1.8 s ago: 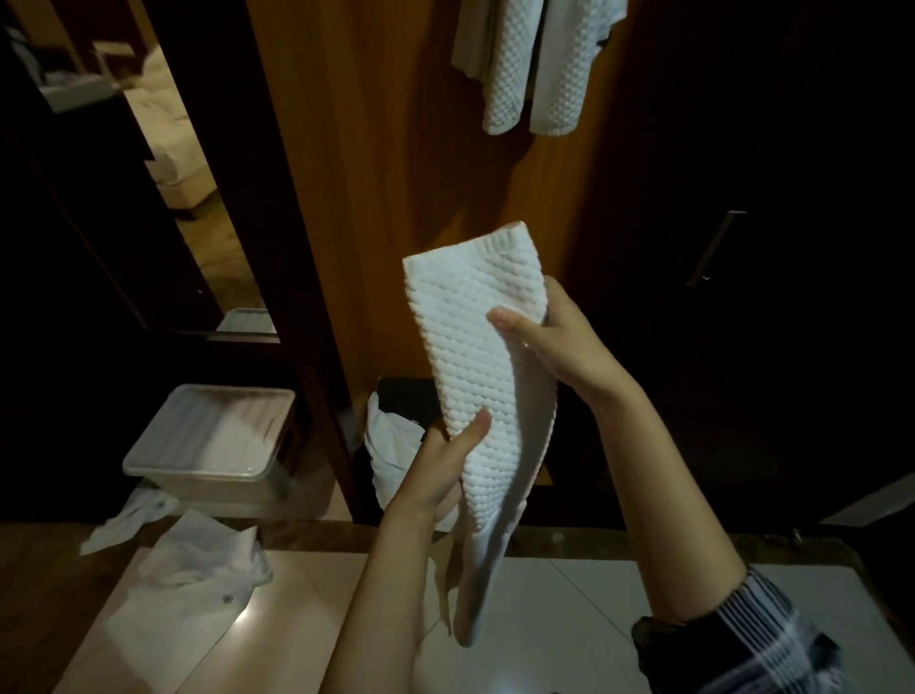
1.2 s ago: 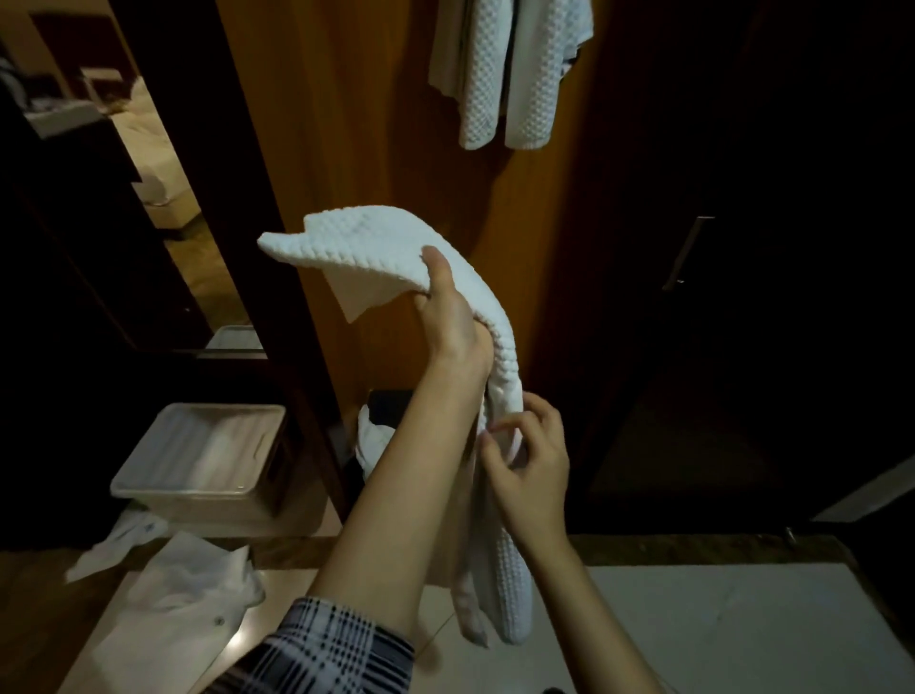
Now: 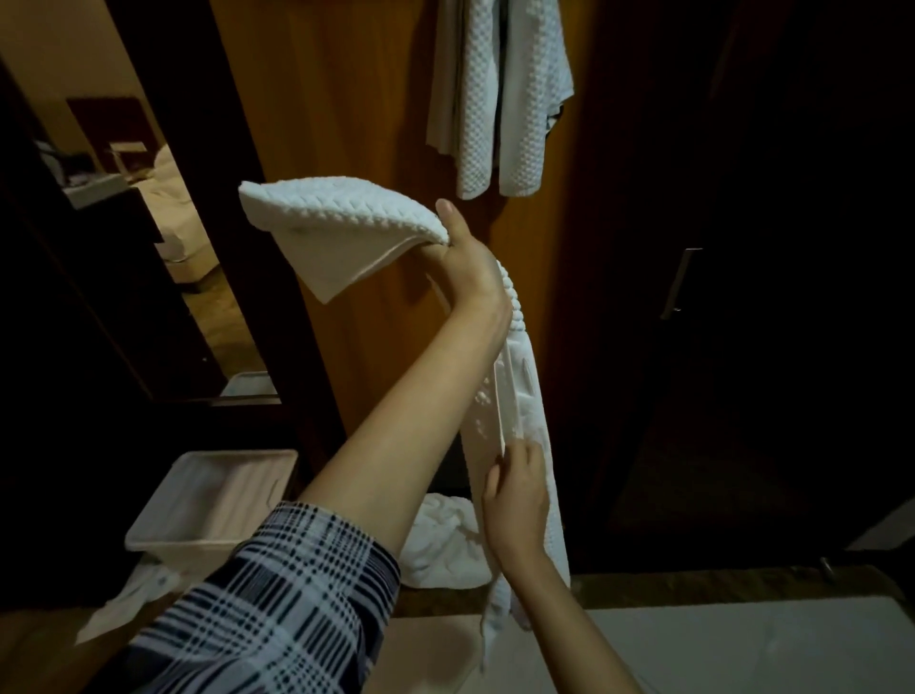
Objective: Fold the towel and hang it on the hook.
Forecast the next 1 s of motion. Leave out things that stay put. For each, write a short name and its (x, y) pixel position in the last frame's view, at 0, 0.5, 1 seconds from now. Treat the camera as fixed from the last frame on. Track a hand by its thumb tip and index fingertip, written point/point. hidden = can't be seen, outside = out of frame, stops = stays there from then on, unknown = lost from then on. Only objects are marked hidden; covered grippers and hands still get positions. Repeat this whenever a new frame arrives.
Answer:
right hand: (500, 463)/(498, 456) (483, 463)/(487, 454) (470, 442)/(503, 423)

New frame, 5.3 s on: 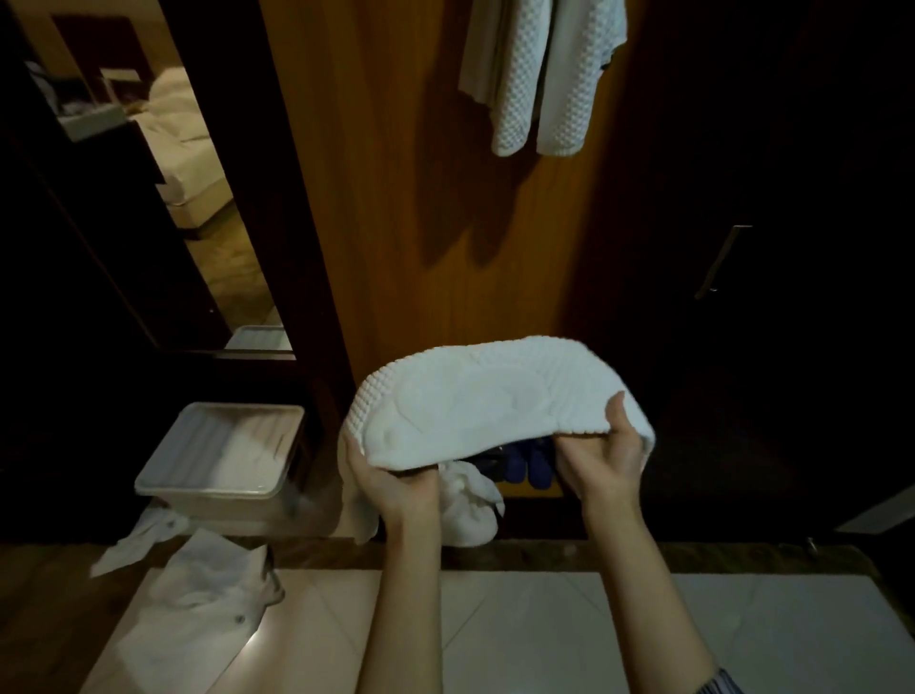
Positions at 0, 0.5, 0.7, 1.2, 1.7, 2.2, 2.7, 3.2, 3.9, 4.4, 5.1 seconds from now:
white textured towel: (472, 398) (493, 338) (498, 278) (571, 1) outside outside outside outside outside outside outside
left hand: (375, 430)/(374, 418) (348, 330)/(378, 330) (338, 262)/(372, 266) outside outside outside outside outside outside (492, 17)/(495, 8) (476, 58)/(475, 54)
right hand: (611, 392)/(574, 384) (652, 333)/(606, 333) (680, 282)/(651, 290) outside/(757, 35) outside outside outside outside (604, 21)/(627, 29) (622, 47)/(633, 28) (646, 26)/outside

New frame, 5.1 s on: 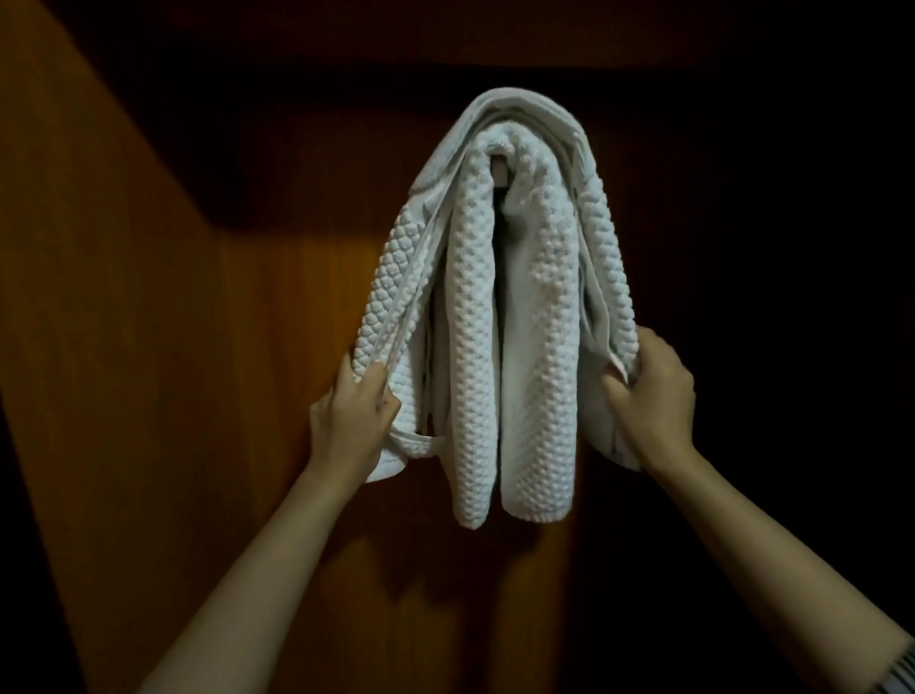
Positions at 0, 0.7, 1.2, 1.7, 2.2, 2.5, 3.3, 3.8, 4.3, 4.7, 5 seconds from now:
white textured towel: (508, 106) (509, 96) (510, 100) (511, 102) (511, 105) (511, 116) (430, 423) stops
left hand: (379, 399)/(374, 399) (413, 429)/(386, 389) (432, 498)/(421, 491) (460, 504)/(452, 492) (391, 275)/(392, 261) (486, 297)/(527, 306) (389, 684)/(392, 648) outside unknown
right hand: (610, 370)/(612, 335) (593, 420)/(616, 406) (553, 425)/(574, 401) (541, 437)/(545, 396) (589, 253)/(553, 249) (553, 262)/(518, 274) (471, 652)/(457, 640) outside outside outside outside

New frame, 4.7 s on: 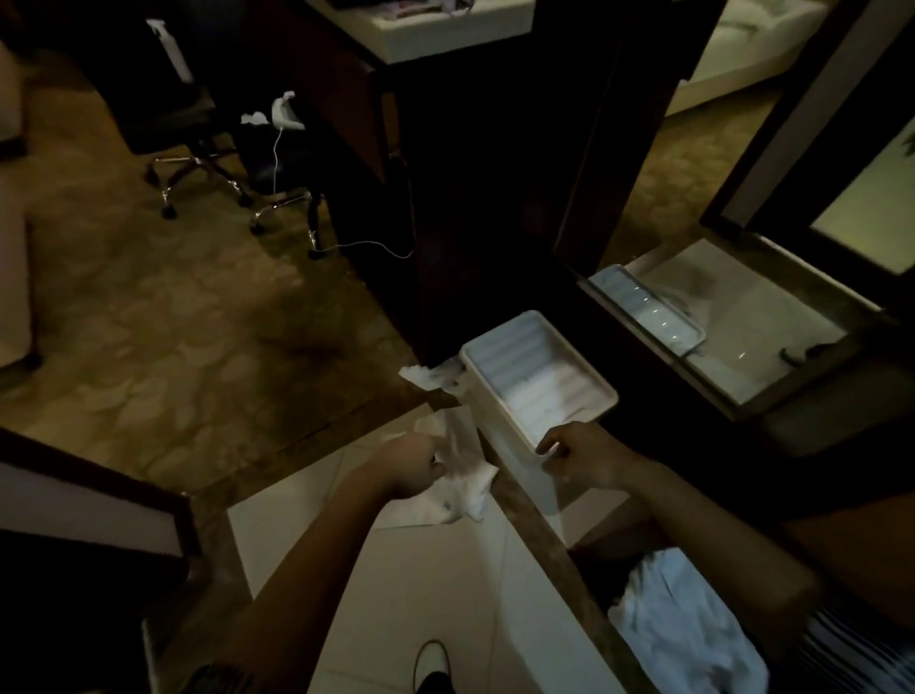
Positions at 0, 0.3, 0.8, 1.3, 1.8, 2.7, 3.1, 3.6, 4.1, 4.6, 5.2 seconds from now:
small white towel with blue logo: (426, 479) (426, 479) (426, 479) (426, 479) (413, 483) (418, 438) (444, 349) (535, 314) (673, 453) outside outside
left hand: (447, 459)/(449, 450) (407, 408)/(410, 403) (389, 449)/(393, 445) (390, 501)/(395, 496) (391, 508)/(380, 486) (420, 454)/(413, 426) (431, 344)/(427, 336) (462, 310)/(448, 311) (620, 345)/(587, 358) outside unknown
right hand: (543, 468)/(538, 455) (486, 411)/(483, 405) (452, 464)/(448, 458) (423, 514)/(423, 504) (417, 525)/(411, 507) (427, 427)/(420, 422) (442, 319)/(436, 321) (598, 225)/(582, 251) (901, 453)/(888, 477) outside unknown

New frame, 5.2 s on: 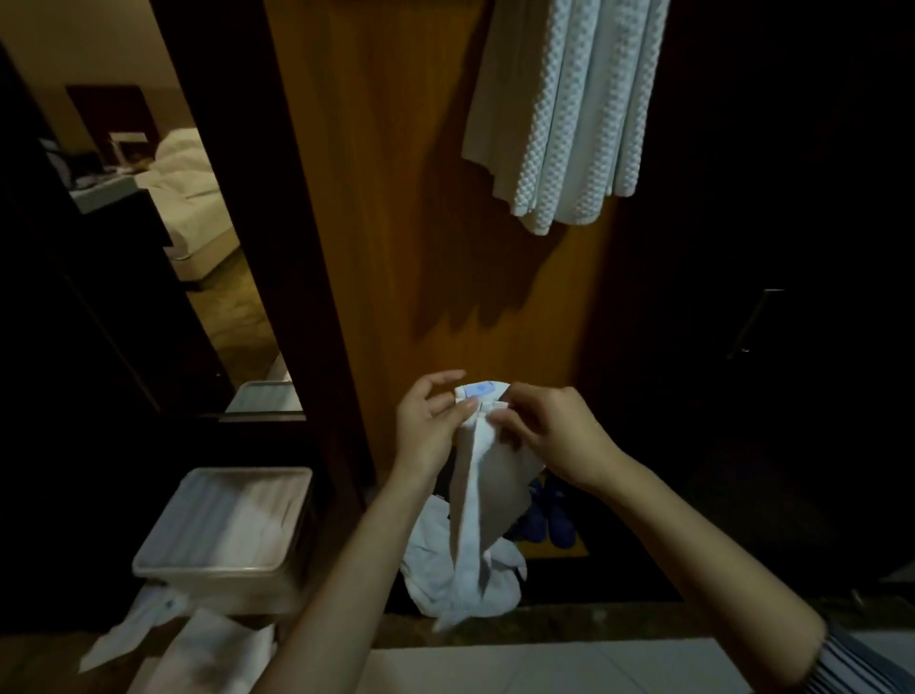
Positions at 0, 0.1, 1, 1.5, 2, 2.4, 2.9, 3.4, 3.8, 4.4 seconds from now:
small white towel with blue logo: (489, 484) (503, 475) (524, 470) (482, 426) (484, 423) (505, 431) (514, 420) (496, 424) (499, 428) (503, 380)
left hand: (475, 400)/(466, 374) (489, 400)/(483, 372) (527, 398)/(537, 350) (461, 367)/(473, 329) (444, 356)/(452, 331) (453, 389)/(496, 388) (490, 366)/(503, 345) (494, 380)/(501, 317) (505, 353)/(497, 302) (526, 402)/(507, 369)
right hand: (486, 411)/(497, 422) (494, 411)/(511, 415) (514, 384)/(537, 402) (545, 406)/(561, 388) (543, 346)/(550, 331) (543, 340)/(550, 348) (536, 344)/(539, 346) (516, 362)/(507, 349) (510, 360)/(515, 345) (514, 304)/(514, 283)

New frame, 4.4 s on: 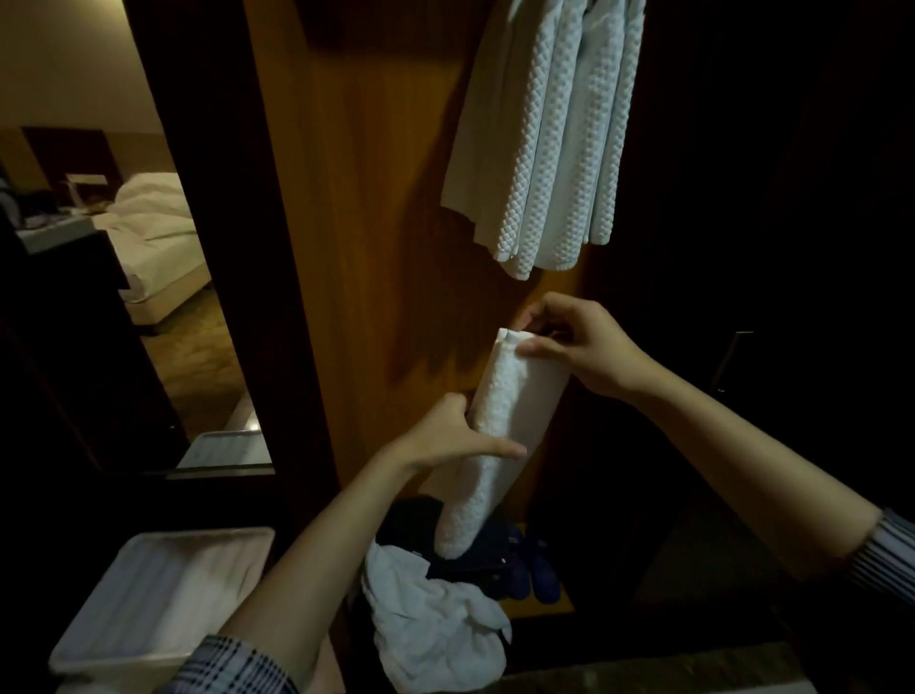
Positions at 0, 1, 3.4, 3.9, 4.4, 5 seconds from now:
small white towel with blue logo: (500, 429) (536, 399) hidden hidden outside outside
left hand: (527, 453)/(501, 417) (495, 430)/(524, 397) unknown
right hand: (512, 349)/(511, 329) (598, 284)/(601, 286) unknown

